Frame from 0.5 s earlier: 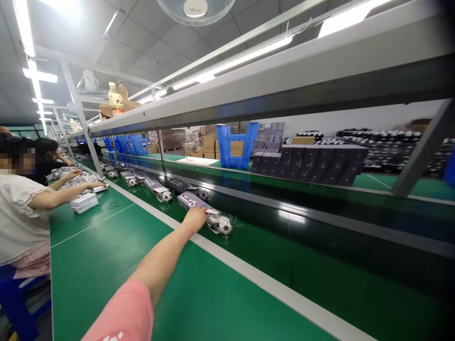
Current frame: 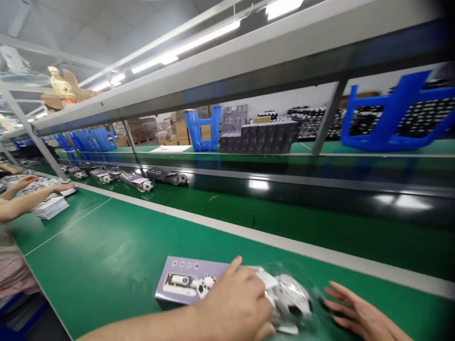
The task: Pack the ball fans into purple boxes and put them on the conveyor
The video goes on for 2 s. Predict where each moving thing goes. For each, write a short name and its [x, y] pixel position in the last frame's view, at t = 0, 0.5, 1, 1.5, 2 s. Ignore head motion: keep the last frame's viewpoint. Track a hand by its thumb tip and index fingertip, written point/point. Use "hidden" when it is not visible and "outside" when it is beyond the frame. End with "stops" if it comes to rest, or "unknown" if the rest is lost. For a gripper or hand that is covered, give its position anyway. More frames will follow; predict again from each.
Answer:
purple box: [203, 284] [221, 299] [323, 283] [322, 281] [319, 289]
soccer ball fan in plastic bag: [290, 300] [299, 290] [311, 277] [321, 286] hidden
left hand: [273, 329]/[261, 298] outside/[274, 263] [298, 261]/[256, 215] [304, 261]/[311, 226] [324, 297]/[326, 263]

